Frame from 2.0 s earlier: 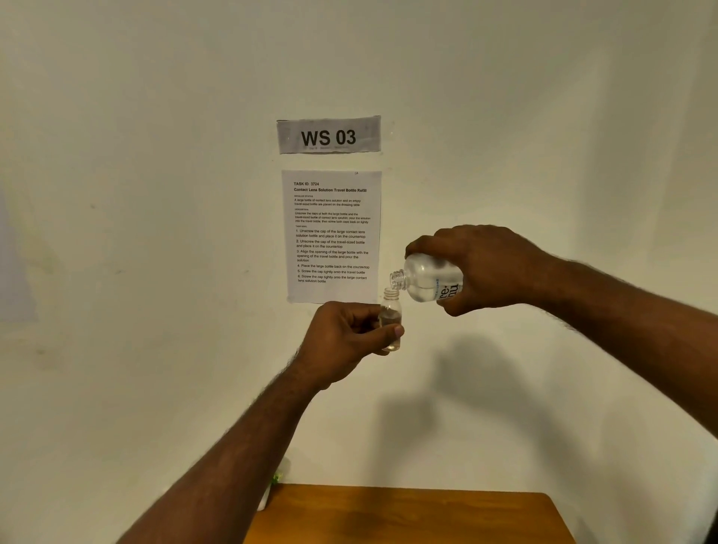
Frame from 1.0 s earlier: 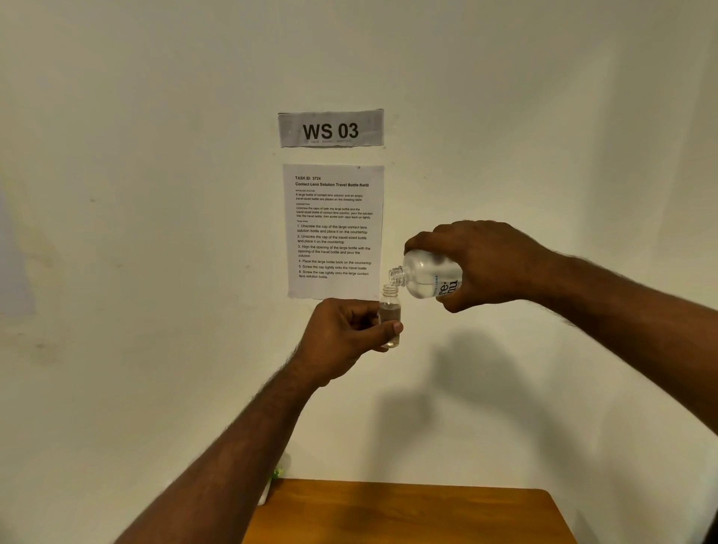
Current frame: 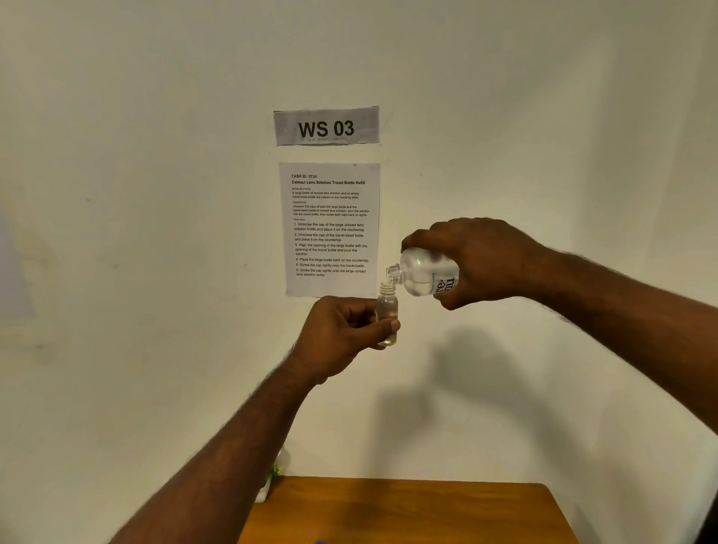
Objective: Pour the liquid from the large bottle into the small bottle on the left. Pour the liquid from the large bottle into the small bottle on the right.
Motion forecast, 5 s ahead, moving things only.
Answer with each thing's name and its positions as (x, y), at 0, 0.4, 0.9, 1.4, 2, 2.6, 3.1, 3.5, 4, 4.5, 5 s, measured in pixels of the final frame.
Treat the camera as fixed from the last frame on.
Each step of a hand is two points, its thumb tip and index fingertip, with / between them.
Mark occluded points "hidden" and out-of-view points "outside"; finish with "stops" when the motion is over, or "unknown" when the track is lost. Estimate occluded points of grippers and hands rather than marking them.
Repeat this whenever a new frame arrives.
large clear solution bottle: (430, 271) (428, 273) (425, 277) (409, 330) (395, 455) (365, 506) (365, 520) (398, 543) outside (464, 495) (452, 334)
small clear travel bottle: (387, 314) (387, 314) (384, 316) (369, 359) outside outside outside outside outside hidden hidden
small clear travel bottle: hidden hidden hidden hidden outside outside outside outside outside (394, 492) (398, 352)
left hand: (391, 324)/(393, 312) (391, 323)/(392, 317) (390, 325)/(391, 319) (371, 371)/(375, 355) outside/(292, 543) outside outside outside outside (401, 508)/(402, 493) (401, 355)/(408, 354)
right hand: (441, 296)/(407, 247) (439, 296)/(406, 246) (436, 302)/(406, 253) (400, 361)/(397, 310) (372, 466)/(389, 418) (341, 518)/(371, 469) (340, 533)/(369, 482) outside/(400, 502) outside/(444, 521) (440, 508)/(460, 454) (430, 370)/(440, 312)

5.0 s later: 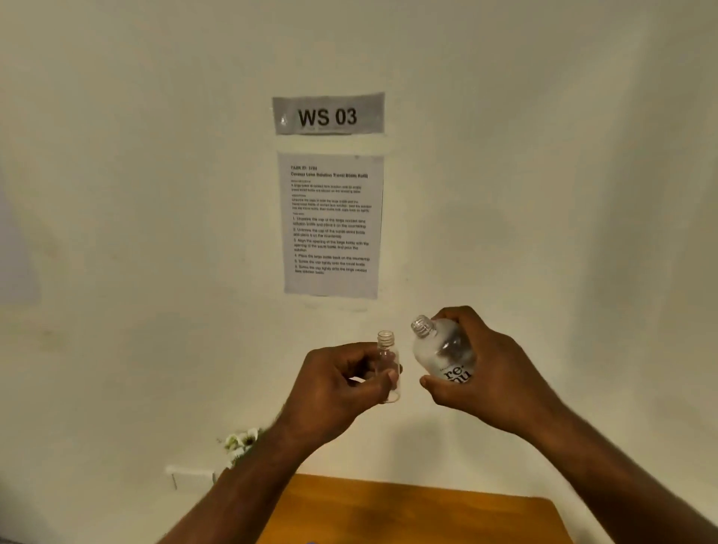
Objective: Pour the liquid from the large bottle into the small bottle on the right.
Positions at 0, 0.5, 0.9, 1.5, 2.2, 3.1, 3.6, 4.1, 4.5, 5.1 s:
large clear solution bottle: (445, 351) (434, 316) (430, 309) (421, 309) (419, 309) (413, 305) stops
small clear travel bottle: (387, 367) (381, 350) (377, 352) (369, 355) (369, 356) (366, 354) stops
left hand: (390, 370)/(396, 370) (384, 353)/(386, 354) (381, 354)/(383, 347) (372, 357)/(377, 348) (372, 357)/(374, 358) (366, 356)/(369, 355) (364, 358)/(367, 353) stops
right hand: (420, 389)/(434, 326) (429, 356)/(419, 288) (434, 349)/(411, 281) (427, 345)/(396, 278) (428, 338)/(390, 275) (423, 331)/(384, 271) stops

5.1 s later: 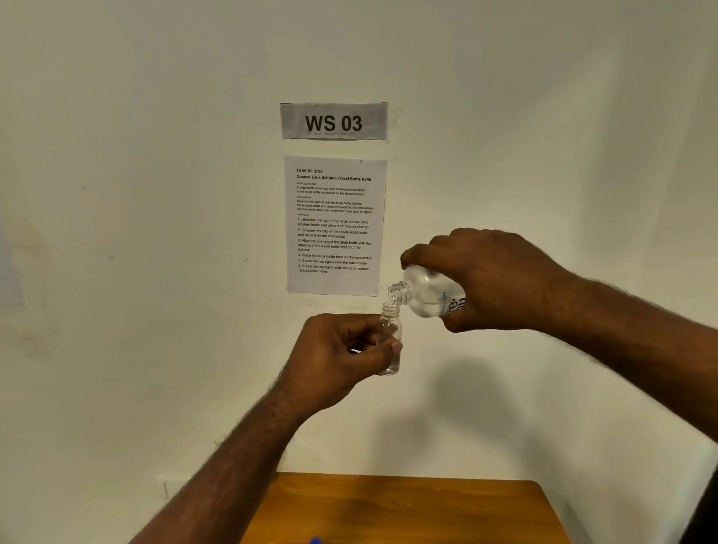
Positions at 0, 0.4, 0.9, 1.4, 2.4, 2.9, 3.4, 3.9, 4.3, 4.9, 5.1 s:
large clear solution bottle: (433, 292) (434, 291) (435, 291) (433, 292) (433, 293) (434, 293) (433, 292) (434, 293) (435, 304) (463, 395) (479, 445)
small clear travel bottle: (390, 339) (391, 338) (390, 338) (389, 339) (388, 340) (389, 341) (388, 340) (390, 340) (391, 346) (396, 453) (393, 519)
left hand: (391, 341)/(395, 333) (393, 342)/(396, 335) (392, 343)/(396, 333) (390, 343)/(396, 330) (390, 345)/(395, 331) (393, 344)/(397, 330) (391, 345)/(394, 333) (391, 343)/(396, 329) (394, 348)/(398, 340) (400, 464)/(399, 443) (400, 535)/(394, 512)
right hand: (447, 314)/(410, 264) (447, 313)/(408, 262) (448, 313)/(408, 263) (445, 313)/(406, 263) (447, 314)/(407, 263) (447, 314)/(406, 263) (445, 314)/(405, 263) (445, 315)/(405, 263) (442, 334)/(414, 279) (443, 426)/(448, 372) (458, 469)/(462, 411)

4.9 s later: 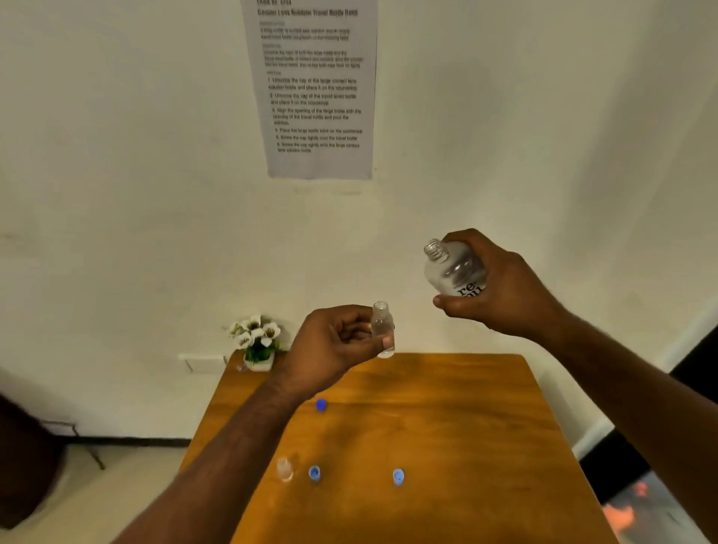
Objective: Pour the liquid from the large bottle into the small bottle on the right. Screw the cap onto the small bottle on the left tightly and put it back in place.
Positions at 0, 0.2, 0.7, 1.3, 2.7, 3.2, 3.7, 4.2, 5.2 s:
large clear solution bottle: (458, 273) (470, 321) (471, 380) (432, 376) (355, 393) stops
small clear travel bottle: (285, 470) (285, 470) (285, 470) (285, 470) (285, 470) (283, 469) (287, 440) (322, 319) (411, 132)
small clear travel bottle: (383, 329) (382, 384) (384, 463) (382, 465) hidden (385, 464) stops
light blue screw cap: (314, 473) (314, 473) (314, 473) (314, 473) (314, 473) (311, 474) (316, 456) (362, 321) (414, 84)
left hand: (387, 338)/(387, 320) (388, 396)/(383, 378) (392, 469)/(388, 459) (388, 479)/(383, 456) (300, 457)/(283, 424) (289, 481)/(286, 457) (292, 450)/(290, 430) (328, 331)/(326, 321) (417, 149)/(417, 136)
right hand: (434, 303)/(443, 248) (446, 342)/(455, 290) (451, 395)/(463, 350) (418, 390)/(431, 356) (330, 434)/(337, 407) (304, 470)/(305, 451) (305, 460)/(304, 448) (355, 334)/(350, 317) (421, 83)/(391, 76)

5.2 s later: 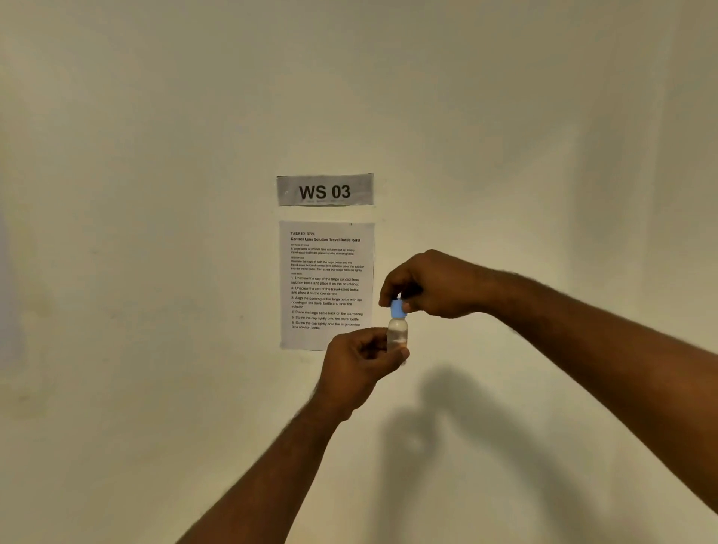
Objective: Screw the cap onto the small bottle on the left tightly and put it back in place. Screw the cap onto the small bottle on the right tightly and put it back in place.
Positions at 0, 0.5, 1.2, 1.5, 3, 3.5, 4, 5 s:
small clear travel bottle: (397, 339) (400, 334) (391, 336) (386, 337) (370, 388) (351, 510) outside outside
light blue screw cap: (397, 308) (401, 303) (392, 306) (385, 308) (369, 361) (355, 493) (447, 538) outside
left hand: (403, 352)/(402, 342) (404, 347)/(406, 335) (396, 347)/(394, 336) (391, 349)/(388, 337) (375, 404)/(377, 386) outside/(307, 505) outside/(376, 513) outside/(416, 525)
right hand: (402, 308)/(381, 303) (386, 271)/(393, 276) (387, 297)/(401, 297) (383, 296)/(378, 294) (363, 387)/(363, 369) (341, 520)/(350, 493) outside/(445, 537) outside

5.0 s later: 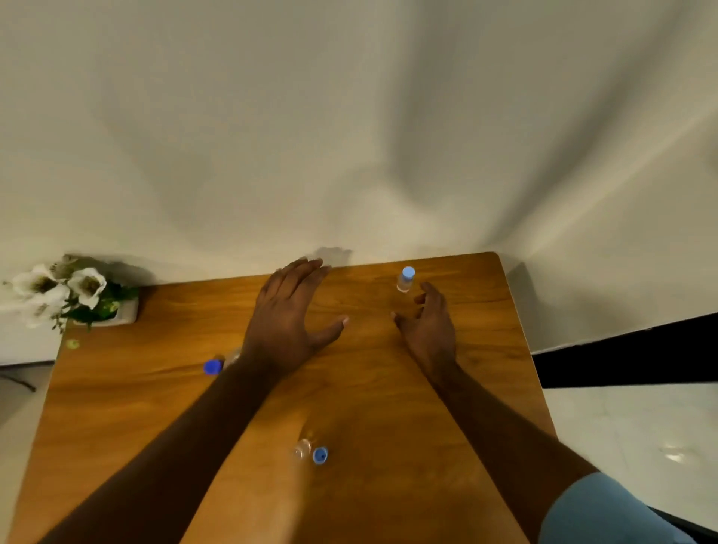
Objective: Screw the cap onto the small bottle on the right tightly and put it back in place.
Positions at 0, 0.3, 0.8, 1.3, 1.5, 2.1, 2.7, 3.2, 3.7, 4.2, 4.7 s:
small clear travel bottle: (303, 449) (303, 449) (303, 449) (294, 442) (272, 431) outside hidden hidden hidden hidden (147, 335)
light blue screw cap: (321, 455) (321, 455) (320, 454) (327, 443) (309, 420) hidden hidden hidden hidden hidden (124, 240)
left hand: (345, 316)/(326, 265) (316, 410)/(313, 361) (305, 473)/(299, 416) (297, 461)/(296, 434) (284, 451)/(280, 429) outside unknown
right hand: (394, 313)/(424, 283) (335, 427)/(348, 390) (315, 462)/(322, 439) (326, 460)/(327, 432) (305, 441)/(307, 403) unknown

